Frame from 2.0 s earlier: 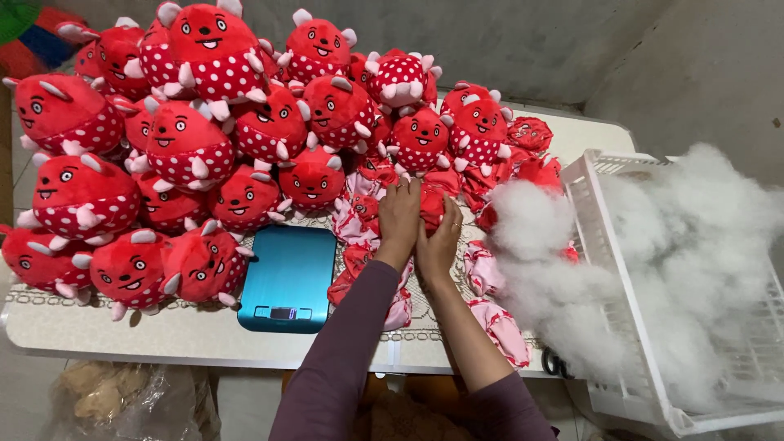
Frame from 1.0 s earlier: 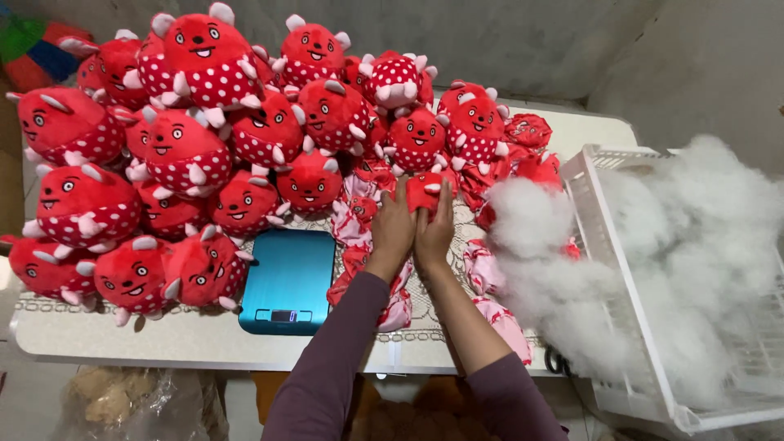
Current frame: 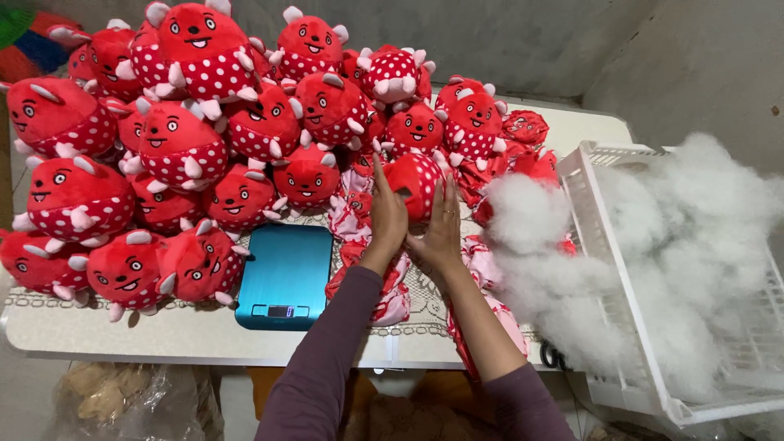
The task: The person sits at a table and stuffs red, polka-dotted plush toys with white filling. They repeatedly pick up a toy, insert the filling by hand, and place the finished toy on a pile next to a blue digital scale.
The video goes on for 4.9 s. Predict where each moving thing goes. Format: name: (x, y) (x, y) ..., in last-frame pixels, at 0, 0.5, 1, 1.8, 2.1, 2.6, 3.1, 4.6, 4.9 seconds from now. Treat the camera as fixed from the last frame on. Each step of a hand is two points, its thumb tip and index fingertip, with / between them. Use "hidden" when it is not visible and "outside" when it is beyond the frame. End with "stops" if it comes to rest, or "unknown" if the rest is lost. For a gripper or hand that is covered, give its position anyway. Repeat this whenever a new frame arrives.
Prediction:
red polka-dot plush toy: (414, 186) (419, 204) (421, 206) (418, 205) (415, 207) (416, 211) (419, 206) stops
left hand: (397, 198)/(373, 153) (423, 219)/(415, 167) (407, 224)/(422, 181) (402, 220)/(405, 189) (401, 217)/(408, 205) (412, 219)/(419, 192) (396, 226)/(407, 194) (395, 220)/(406, 199) (401, 223)/(414, 194)
right hand: (404, 227)/(438, 176) (425, 206)/(429, 191) (426, 217)/(432, 191) (408, 217)/(414, 200) (408, 215)/(415, 197) (427, 212)/(423, 205) (432, 215)/(426, 197) (406, 220)/(416, 207) (426, 215)/(431, 213)

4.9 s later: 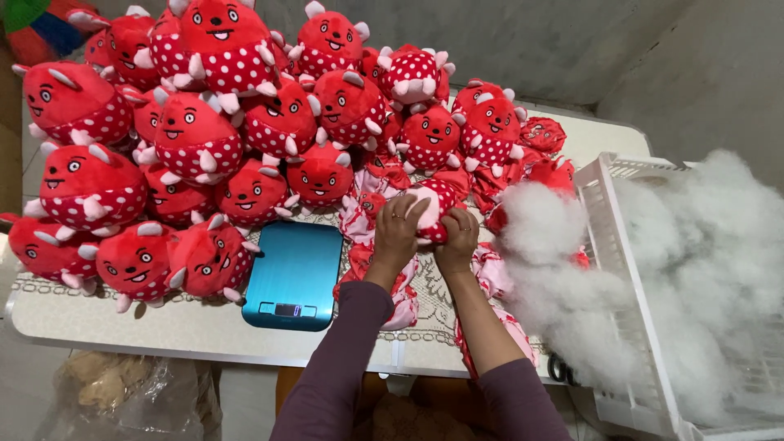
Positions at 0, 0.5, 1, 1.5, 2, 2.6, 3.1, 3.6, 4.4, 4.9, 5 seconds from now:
right hand: (438, 221)/(443, 220) (438, 223)/(437, 216) (420, 226)/(446, 208) (440, 219)/(451, 212) (427, 242)/(436, 216) (436, 224)/(432, 212) (428, 226)/(435, 212) (440, 221)/(439, 228) (445, 219)/(451, 216) (442, 216)/(462, 208) (443, 219)/(459, 211)

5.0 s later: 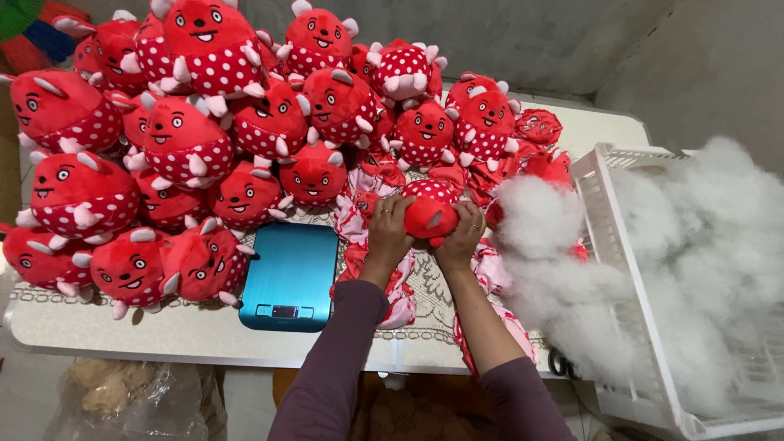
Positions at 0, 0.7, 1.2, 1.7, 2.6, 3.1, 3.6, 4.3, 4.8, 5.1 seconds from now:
right hand: (440, 216)/(455, 206) (424, 217)/(437, 200) (413, 225)/(429, 202) (428, 218)/(448, 199) (441, 215)/(449, 202) (427, 220)/(443, 204) (426, 221)/(442, 205) (420, 232)/(443, 205) (435, 218)/(448, 213) (426, 219)/(447, 205)

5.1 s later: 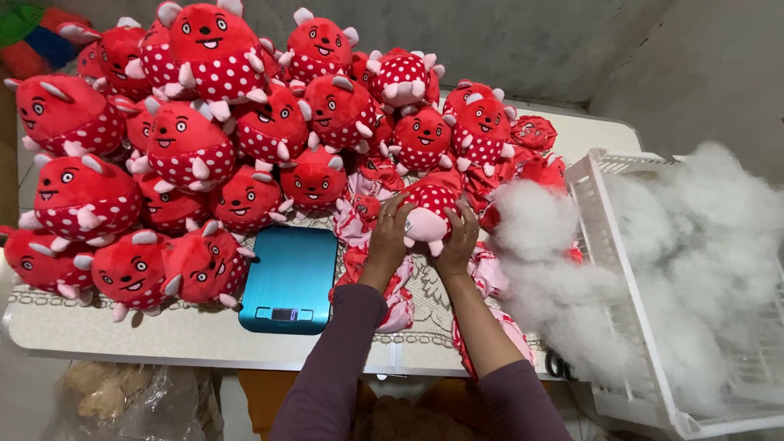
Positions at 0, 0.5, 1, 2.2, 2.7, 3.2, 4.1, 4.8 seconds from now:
right hand: (424, 222)/(445, 208) (437, 221)/(449, 206) (434, 216)/(445, 203) (422, 221)/(452, 202) (438, 212)/(456, 201) (433, 223)/(446, 215) (430, 225)/(446, 214) (427, 224)/(437, 204)

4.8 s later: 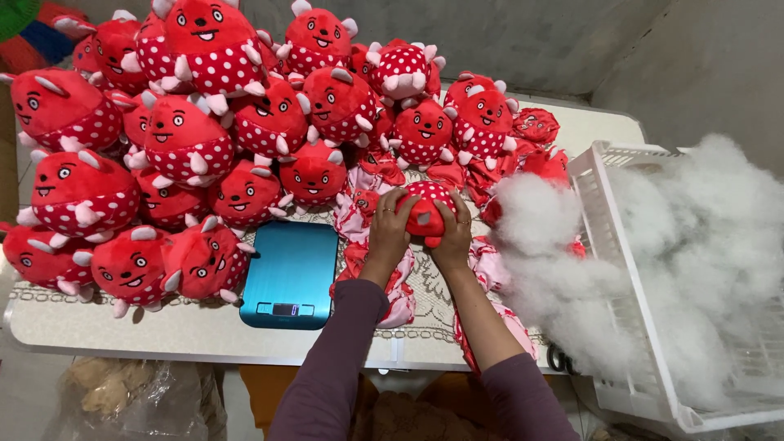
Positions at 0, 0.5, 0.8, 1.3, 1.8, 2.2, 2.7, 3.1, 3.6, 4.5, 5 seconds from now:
red polka-dot plush toy: (428, 211) (438, 196) (437, 196) (427, 192) (435, 191) (435, 191) (430, 187) (435, 193) (429, 197) stops
left hand: (400, 221)/(417, 196) (417, 213)/(402, 184) (428, 220)/(391, 177) (418, 203)/(404, 175) (419, 207)/(419, 181) (419, 207)/(424, 183) (420, 211)/(417, 188) (424, 216)/(424, 178) (420, 199)/(422, 181) (424, 209)/(388, 175) (412, 195)/(411, 171)
right hand: (427, 220)/(437, 200) (440, 213)/(465, 189) (453, 188)/(469, 172) (427, 208)/(453, 177) (421, 207)/(430, 181) (419, 199)/(447, 179) (425, 195)/(431, 177) (425, 202)/(450, 179) (421, 209)/(440, 180) (443, 204)/(467, 178) (450, 202)/(454, 175)

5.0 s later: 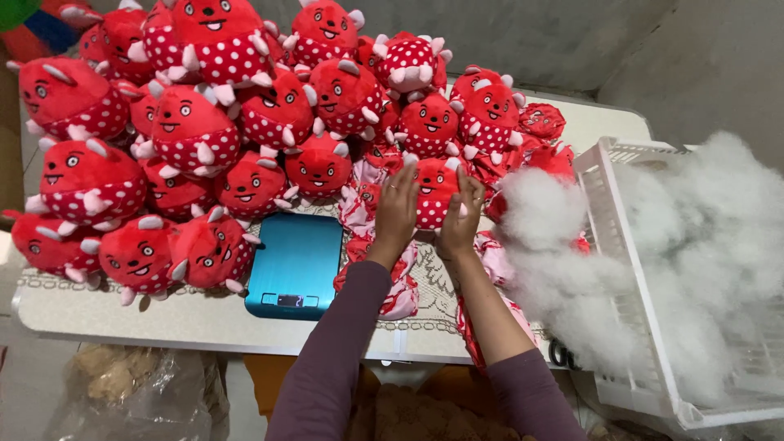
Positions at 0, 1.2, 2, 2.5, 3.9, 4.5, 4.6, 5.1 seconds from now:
red polka-dot plush toy: (432, 192) (385, 193) (284, 227) (291, 237) (289, 242) (289, 242) (289, 242) (300, 238)
left hand: (418, 188)/(417, 164) (376, 193)/(370, 161) (269, 233)/(262, 205) (270, 234)/(272, 211) (235, 208)/(252, 196) (254, 206)/(256, 191) (261, 209)/(259, 193) (277, 209)/(274, 192)
right hand: (456, 196)/(461, 168) (400, 197)/(406, 166) (310, 226)/(302, 203) (307, 243)/(297, 219) (332, 190)/(319, 195) (327, 204)/(336, 185) (308, 220)/(334, 195) (329, 218)/(324, 208)

